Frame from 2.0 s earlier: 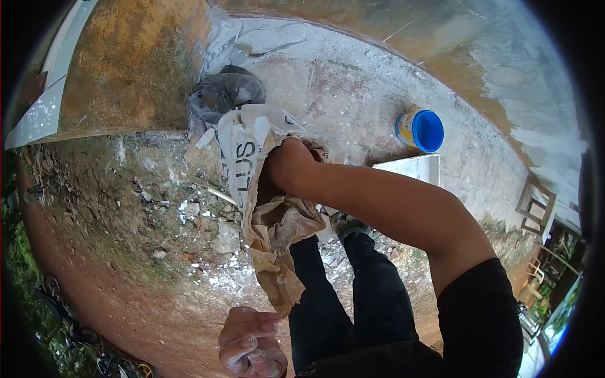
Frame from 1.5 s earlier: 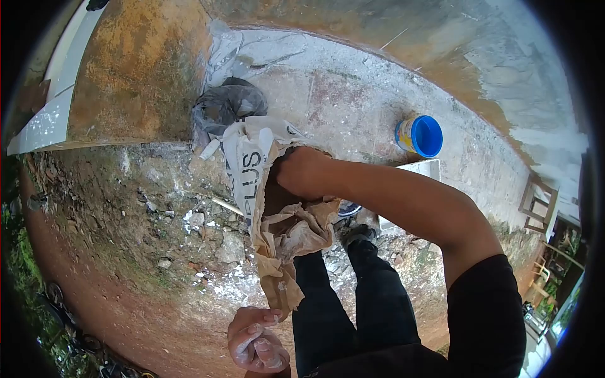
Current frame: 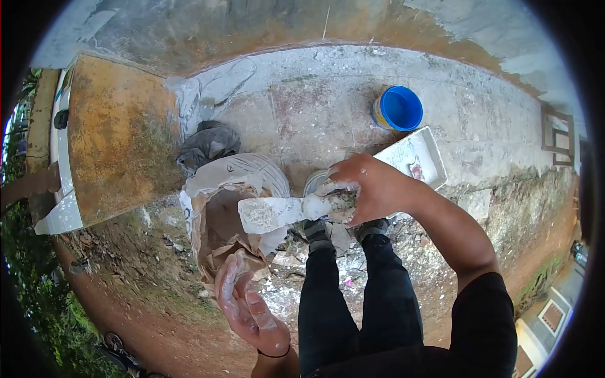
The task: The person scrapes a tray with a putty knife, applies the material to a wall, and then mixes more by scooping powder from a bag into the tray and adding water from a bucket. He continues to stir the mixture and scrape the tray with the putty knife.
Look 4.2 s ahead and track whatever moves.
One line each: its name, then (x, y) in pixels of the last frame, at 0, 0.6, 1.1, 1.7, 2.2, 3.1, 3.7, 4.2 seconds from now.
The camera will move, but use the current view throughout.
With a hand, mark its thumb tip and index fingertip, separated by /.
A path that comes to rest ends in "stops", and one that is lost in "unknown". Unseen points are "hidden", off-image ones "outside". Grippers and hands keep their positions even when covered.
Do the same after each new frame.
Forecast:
narrow plaster-coated putty knife: (295, 210) (444, 191) (436, 177) (433, 168) (435, 170) (436, 178) (443, 191) (354, 220)
left hand: (249, 294)/(228, 265) (451, 196)/(443, 183) (454, 198)/(450, 192) (451, 193)/(447, 186) (449, 194)/(445, 188) (446, 203)/(444, 197) (437, 215)/(434, 205) (389, 279)/(390, 264)
right hand: (349, 218)/(329, 188) (449, 214)/(454, 198) (434, 189)/(438, 186) (430, 179)/(434, 178) (432, 180)/(436, 180) (434, 184)/(434, 188) (442, 196)/(444, 199) (402, 237)/(395, 202)

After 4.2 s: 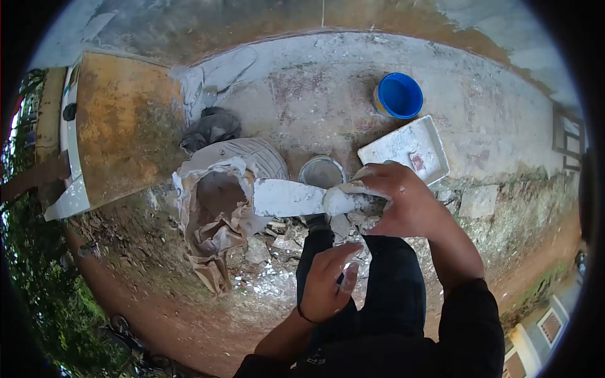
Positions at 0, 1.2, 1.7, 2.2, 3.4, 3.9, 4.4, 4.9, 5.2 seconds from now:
wide red scraper covered in plaster: (417, 163) (417, 163) (425, 160) (432, 156) (426, 153) (424, 154) stops
white rectangular mixing tray: (405, 157) (405, 157) (409, 160) (417, 159) (422, 157) stops
left hand: (354, 264)/(357, 248) (375, 203)/(371, 199) (377, 179)/(371, 177) (386, 180)/(383, 177) (391, 184)/(386, 179) stops
right hand: (369, 221)/(359, 184) (413, 175)/(420, 171) (428, 164)/(430, 159) (436, 162)/(435, 159) (432, 159)/(431, 154) stops

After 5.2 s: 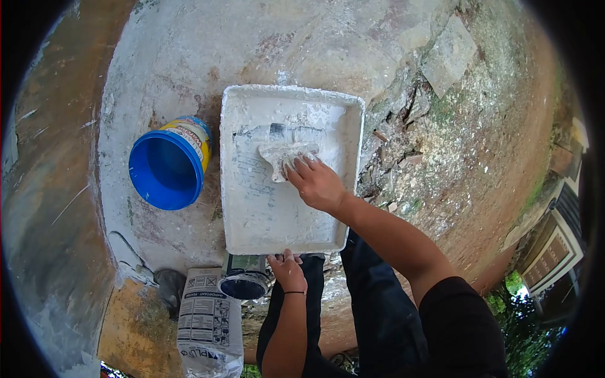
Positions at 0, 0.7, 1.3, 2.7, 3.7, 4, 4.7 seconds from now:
wide red scraper covered in plaster: (287, 158) (297, 130) (303, 109) (297, 142) (306, 140) (303, 152) (293, 128)
right hand: (300, 177)/(289, 163) (308, 152)/(299, 139) (317, 125)/(308, 117) (306, 156)/(300, 152) (323, 148)/(325, 148) (323, 158)/(327, 157) (302, 156)/(300, 146)

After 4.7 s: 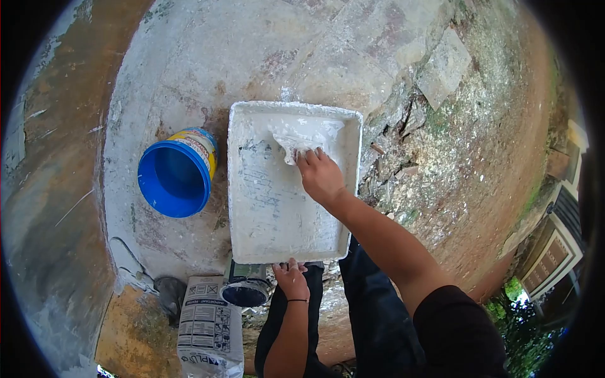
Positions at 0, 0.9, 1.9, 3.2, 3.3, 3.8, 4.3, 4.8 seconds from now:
wide red scraper covered in plaster: (297, 143) (301, 178) (297, 154) (292, 140) (294, 135) (295, 149) (295, 135) (295, 156)
left hand: (293, 260)/(282, 254) (293, 261)/(284, 257) (292, 259)/(283, 257) (294, 258)/(284, 255) (292, 259)/(282, 255) (293, 260)/(283, 255) (292, 257)/(283, 254) (286, 247)/(283, 245)
right hand: (304, 168)/(302, 159) (323, 184)/(311, 174) (311, 167)/(306, 163) (310, 149)/(302, 143) (315, 143)/(305, 138) (308, 166)/(300, 157) (309, 151)/(302, 142) (301, 179)/(296, 169)

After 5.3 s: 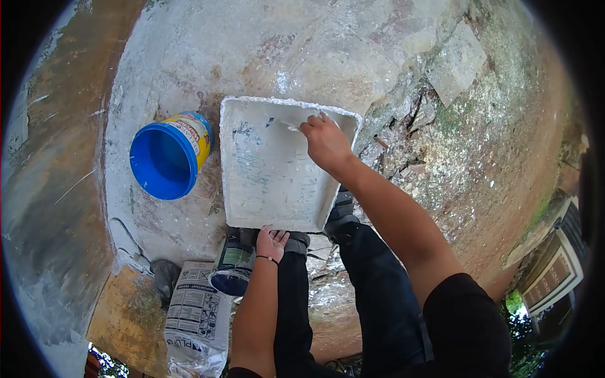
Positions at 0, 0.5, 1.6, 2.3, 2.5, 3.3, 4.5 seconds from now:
wide red scraper covered in plaster: (293, 126) (273, 128) (282, 171) (278, 141) (278, 152) (288, 155) (291, 153)
white rectangular mixing tray: (284, 165) (275, 164) (275, 200) (272, 193) (265, 194) (277, 192) (273, 195)
left hand: (270, 225)/(273, 222) (264, 231)/(268, 231) (284, 265)/(289, 265) (286, 266)/(290, 268) stops
right hand: (312, 136)/(305, 132) (278, 154)/(276, 147) (290, 199)/(284, 188) (276, 158)/(274, 154) (285, 165)/(284, 165) (306, 169)/(299, 168) (304, 174)/(296, 168)

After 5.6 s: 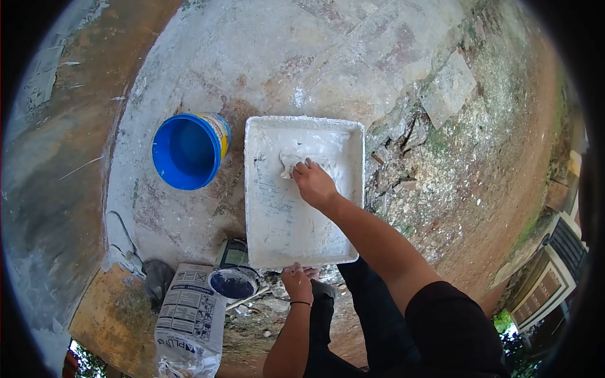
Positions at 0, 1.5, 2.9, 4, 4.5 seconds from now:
narrow plaster-coated putty knife: hidden outside hidden (184, 370) (178, 376)
wide red scraper covered in plaster: (293, 163) hidden hidden (208, 355) (208, 355)
white rectangular mixing tray: (303, 191) (282, 236) stops
left hand: (296, 261)/(300, 264) (263, 369)/(263, 365) outside outside outside
right hand: (303, 179)/(298, 173) outside (184, 359)/(183, 356) (185, 372)/(180, 367) (178, 377)/(166, 373)

